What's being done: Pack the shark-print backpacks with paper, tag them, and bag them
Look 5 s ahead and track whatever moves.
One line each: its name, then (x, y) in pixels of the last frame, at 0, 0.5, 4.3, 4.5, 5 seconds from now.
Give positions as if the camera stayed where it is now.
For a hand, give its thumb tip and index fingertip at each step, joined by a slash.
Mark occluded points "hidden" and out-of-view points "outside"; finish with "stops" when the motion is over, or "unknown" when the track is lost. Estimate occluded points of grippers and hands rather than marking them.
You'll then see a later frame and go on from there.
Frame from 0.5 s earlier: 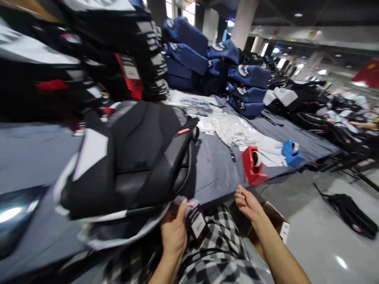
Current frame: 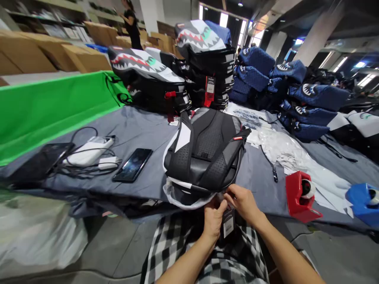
black and white backpack: (204, 154) (204, 155) (217, 160) (217, 156) (222, 157)
left hand: (228, 199)/(224, 194) (222, 196)/(219, 192) (238, 134)/(243, 133) (245, 141)/(247, 142) (243, 143)/(245, 145)
right hand: (224, 193)/(226, 197) (226, 195)/(226, 193) (250, 125)/(251, 132) (246, 128)/(249, 129) (257, 140)/(262, 142)

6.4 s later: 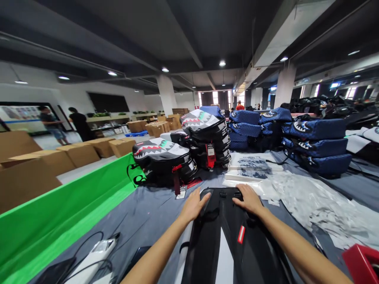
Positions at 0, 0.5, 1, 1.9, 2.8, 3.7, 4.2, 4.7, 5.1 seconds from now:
black and white backpack: (231, 245) (229, 258) (227, 247) (232, 254) outside (233, 281) (231, 283) (234, 274) (233, 272)
left hand: (210, 193)/(205, 189) (214, 213)/(212, 201) (212, 210)/(207, 198) (202, 200)/(201, 196) (216, 215)/(214, 208) (216, 211)/(213, 204) stops
right hand: (233, 198)/(233, 188) (236, 213)/(234, 203) (207, 197)/(198, 197) (251, 188)/(249, 192) (233, 209)/(235, 207) (227, 209)/(232, 198) (237, 207)/(234, 200) stops

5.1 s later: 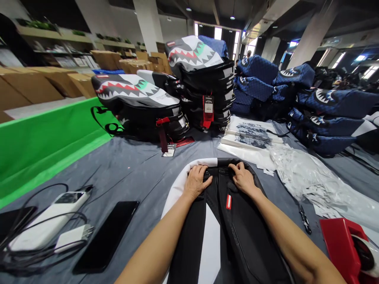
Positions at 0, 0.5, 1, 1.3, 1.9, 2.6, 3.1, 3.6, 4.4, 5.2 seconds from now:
black and white backpack: (222, 229) (222, 223) (222, 222) (218, 227) (219, 228) (220, 233) (222, 226) (219, 208) (219, 204) (220, 203)
clear plastic bag: hidden hidden hidden hidden hidden hidden hidden hidden (250, 139) (259, 136)
left hand: (210, 176)/(208, 168) (210, 173)/(208, 166) (210, 166)/(210, 161) outside/(242, 275) (234, 244)/(237, 226) (228, 246)/(230, 214) (229, 206)/(231, 188) (227, 197)/(230, 179) stops
right hand: (237, 176)/(229, 166) (232, 164)/(231, 164) (212, 220)/(209, 199) (213, 204)/(210, 190) outside (223, 276)/(220, 267) (222, 196)/(221, 180) (246, 149)/(244, 150) (247, 148)/(248, 151) (245, 141)/(243, 144)

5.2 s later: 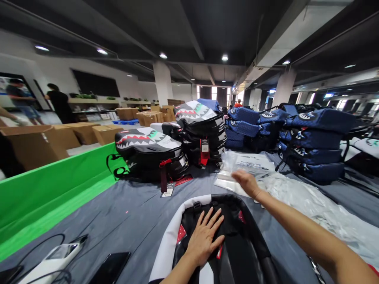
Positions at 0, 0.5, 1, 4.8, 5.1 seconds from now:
black and white backpack: (218, 248) (209, 243) stops
clear plastic bag: (246, 170) (237, 231) (254, 256) outside outside
left hand: (224, 237)/(225, 216) (209, 251)/(207, 254) (194, 258)/(195, 231) unknown
right hand: (234, 175)/(233, 178) (228, 262)/(225, 263) (219, 234)/(226, 236) outside (281, 279)/outside

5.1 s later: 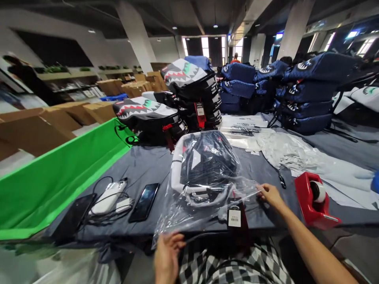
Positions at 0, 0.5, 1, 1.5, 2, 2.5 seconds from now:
black barcode hang tags: (235, 216) (240, 216) (241, 215) (241, 214) (243, 218) (242, 217)
left hand: (164, 223)/(177, 227) (236, 209)/(236, 211) (236, 214)/(237, 206) (234, 211)/(232, 207) (243, 214)/(242, 211) (252, 229)/(252, 229)
right hand: (254, 183)/(256, 188) (242, 197)/(247, 204) (239, 197)/(238, 192) (239, 196)/(238, 201) (250, 213)/(250, 215) (249, 217)/(251, 215)

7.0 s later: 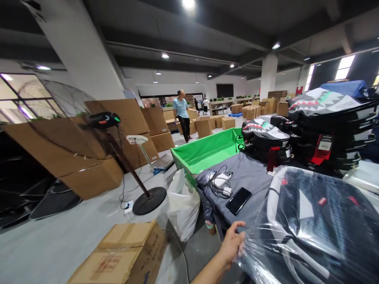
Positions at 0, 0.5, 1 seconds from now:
clear plastic bag: (311, 233) (312, 229) (327, 248)
left hand: (246, 230)/(247, 229) (247, 265)/(247, 249) (242, 242)/(245, 239)

